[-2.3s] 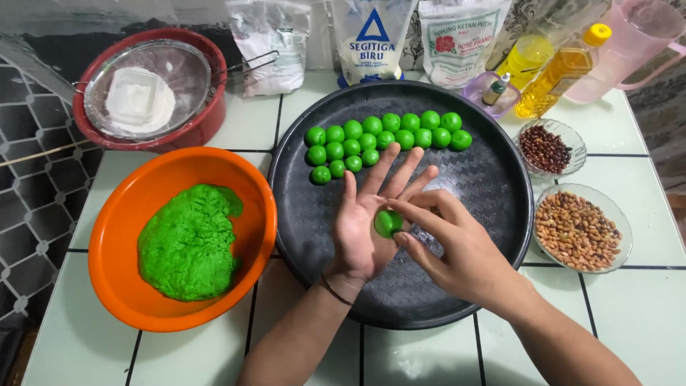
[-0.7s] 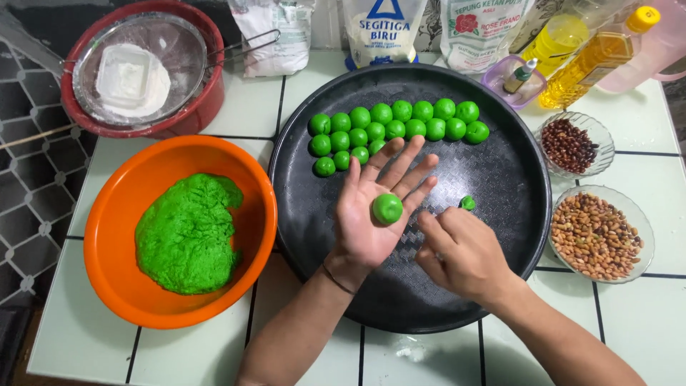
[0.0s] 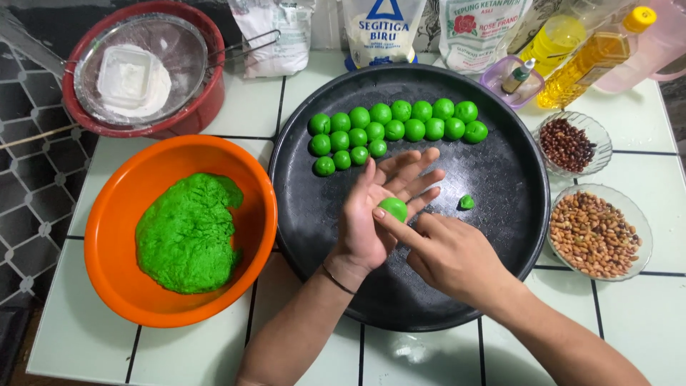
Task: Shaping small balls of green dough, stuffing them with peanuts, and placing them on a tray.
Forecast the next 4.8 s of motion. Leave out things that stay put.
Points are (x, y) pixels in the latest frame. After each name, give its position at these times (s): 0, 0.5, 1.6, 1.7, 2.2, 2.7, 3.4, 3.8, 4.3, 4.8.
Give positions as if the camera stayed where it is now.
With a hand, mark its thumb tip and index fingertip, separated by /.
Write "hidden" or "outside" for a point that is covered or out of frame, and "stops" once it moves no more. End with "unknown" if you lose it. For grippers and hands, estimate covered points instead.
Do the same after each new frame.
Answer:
green dough ball: (392, 210) (391, 216) (400, 223) (399, 219) (399, 227) (390, 212) (394, 146) (393, 149) (395, 152) (400, 145)
left hand: (369, 159)/(412, 152) (369, 158)/(414, 151) (366, 170)/(412, 157) (361, 169)/(409, 153) (374, 180)/(415, 158) (344, 186)/(365, 178) (412, 227)/(427, 225) (417, 232)/(431, 231) (421, 235)/(435, 232) (424, 233)/(439, 231)
right hand: (418, 240)/(385, 212) (424, 237)/(403, 196) (400, 242)/(405, 191) (420, 239)/(428, 192) (408, 243)/(407, 213) (393, 222)/(388, 197) (393, 157)/(397, 141) (389, 160)/(397, 141) (392, 156)/(394, 141) (400, 149)/(411, 129)

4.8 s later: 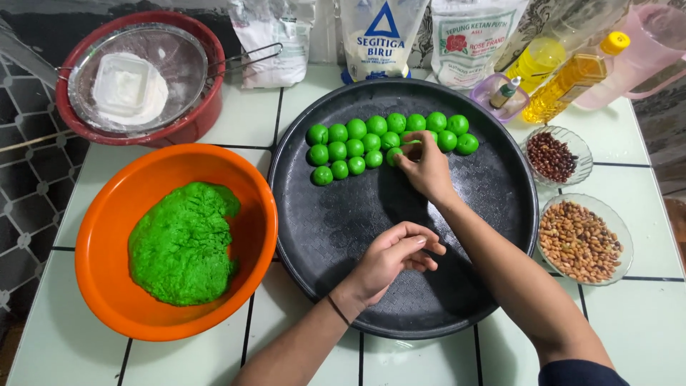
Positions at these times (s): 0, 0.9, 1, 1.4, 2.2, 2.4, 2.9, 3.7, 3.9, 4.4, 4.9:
stretchy piece of green dough: hidden hidden hidden hidden hidden hidden (198, 196) (202, 184) (203, 178) (345, 162) (373, 178)
left hand: (423, 241)/(437, 239) (434, 246)/(449, 243) (414, 235)/(430, 232) (396, 237)/(412, 228) (184, 204)/(190, 189) (180, 214)/(189, 200) (186, 221)/(178, 164) (190, 209)/(192, 193) (194, 208)/(199, 201) (239, 207)/(249, 183) (452, 233)/(473, 196)
right hand: (395, 160)/(405, 141) (407, 178)/(400, 152) (430, 178)/(421, 151) (457, 235)/(447, 218) (228, 212)/(225, 204) (233, 213)/(232, 207) (192, 199)/(201, 187) (188, 185)/(192, 178) (187, 171)/(187, 171) (340, 167)/(324, 153) (472, 162)/(458, 200)

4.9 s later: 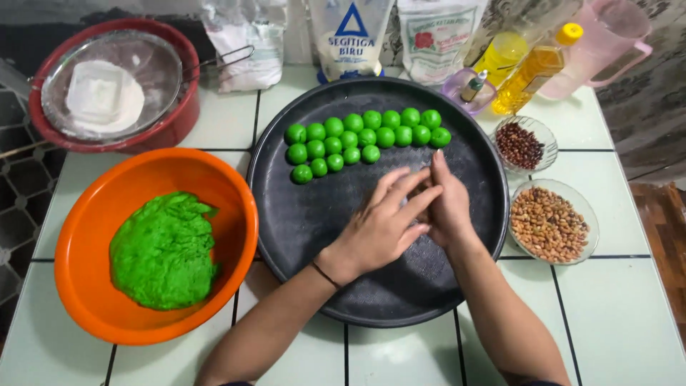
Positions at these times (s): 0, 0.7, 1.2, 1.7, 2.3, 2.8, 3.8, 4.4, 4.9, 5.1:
stretchy piece of green dough: (346, 177) (386, 195) (383, 198) (395, 183) (382, 200) (392, 194) (389, 207) (402, 204) (398, 185) (392, 187)
left hand: (425, 224)/(441, 186) (381, 184)/(383, 176) (387, 201)/(386, 192) (380, 193)/(380, 179) (388, 202)/(383, 185) (391, 208)/(389, 184) (402, 217)/(395, 184) (389, 215)/(395, 203) (362, 194)/(368, 182) (379, 196)/(383, 172)
right hand: (441, 153)/(431, 191) (390, 199)/(385, 178) (399, 204)/(392, 184) (424, 179)/(424, 159) (398, 214)/(394, 171) (404, 205)/(401, 183) (402, 215)/(388, 200) (418, 204)/(411, 197) (439, 180)/(441, 161) (396, 205)/(405, 182)

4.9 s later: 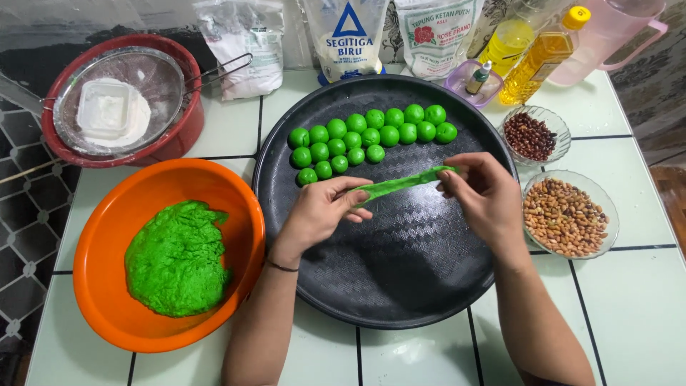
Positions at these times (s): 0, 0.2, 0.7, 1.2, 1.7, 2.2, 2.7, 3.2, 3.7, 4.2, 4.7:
stretchy piece of green dough: (401, 183) (395, 185) (394, 201) (386, 209) (398, 197) (395, 185) (406, 178) (382, 206) (392, 208) (404, 169) (406, 189)
left hand: (365, 193)/(371, 181) (382, 195)/(386, 171) (401, 218)/(388, 163) (391, 207)/(387, 218) (396, 209)/(393, 193) (363, 190)/(365, 174) (387, 205)/(394, 174) (397, 206)/(388, 201) (371, 216)/(381, 202) (367, 190)/(377, 165) (387, 201)/(382, 174)
right hand: (443, 177)/(445, 158) (399, 203)/(408, 180) (413, 201)/(409, 184) (394, 219)/(389, 195) (415, 200)/(408, 180) (429, 189)/(425, 169) (412, 191)/(413, 169) (391, 227)/(388, 191) (427, 207)/(420, 193) (444, 179)/(448, 143) (423, 196)/(417, 174)

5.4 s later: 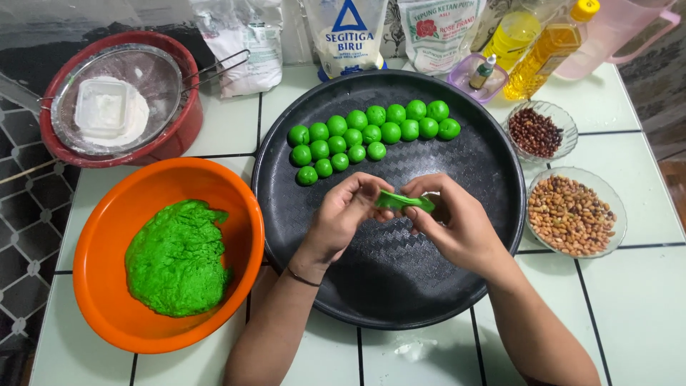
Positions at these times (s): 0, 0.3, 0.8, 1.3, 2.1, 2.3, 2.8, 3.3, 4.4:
stretchy piece of green dough: (402, 202) (409, 202) (479, 163) (436, 178) (377, 199) (390, 191) (379, 195) (391, 190) (384, 199)
small green dough scrap: hidden hidden (381, 230) (400, 238) stops
left hand: (378, 189)/(389, 187) (393, 208)/(394, 193) (388, 238)/(394, 231) (391, 232)/(400, 219) (385, 191)/(380, 191) (397, 204)/(390, 185) (382, 195)/(379, 188) (368, 194)/(366, 183) (392, 199)/(387, 188)
right hand: (410, 212)/(408, 194) (406, 209)/(403, 188) (460, 170)/(457, 152) (434, 164)/(437, 209) (383, 210)/(385, 185) (402, 195)/(398, 183) (397, 204)/(395, 188) (425, 185)/(421, 169) (399, 208)/(392, 185)

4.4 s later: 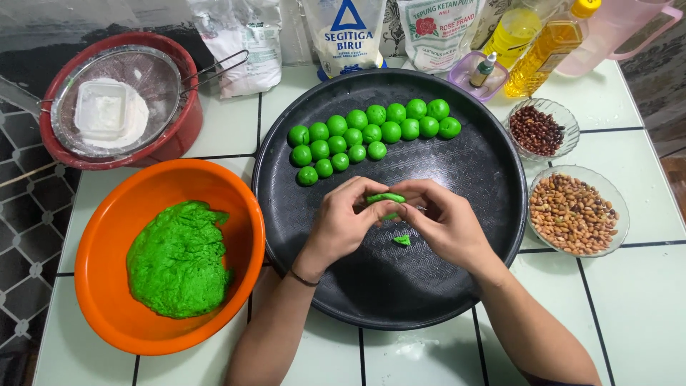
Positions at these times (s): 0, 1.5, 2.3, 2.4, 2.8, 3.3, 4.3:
stretchy piece of green dough: (386, 200) (391, 184) (394, 199) (391, 201) (399, 209) (394, 216) (420, 182)
left hand: (394, 201)/(389, 190) (383, 193)/(379, 177) (384, 206)/(384, 190) (381, 203)/(380, 185) (386, 207)/(387, 191) (378, 200)/(378, 203) (379, 249)/(385, 248)
right hand: (401, 210)/(394, 186) (413, 203)/(408, 166) (415, 203)/(409, 184) (413, 205)/(406, 183) (408, 211)/(403, 194) (398, 215)/(394, 199) (430, 186)/(425, 167)

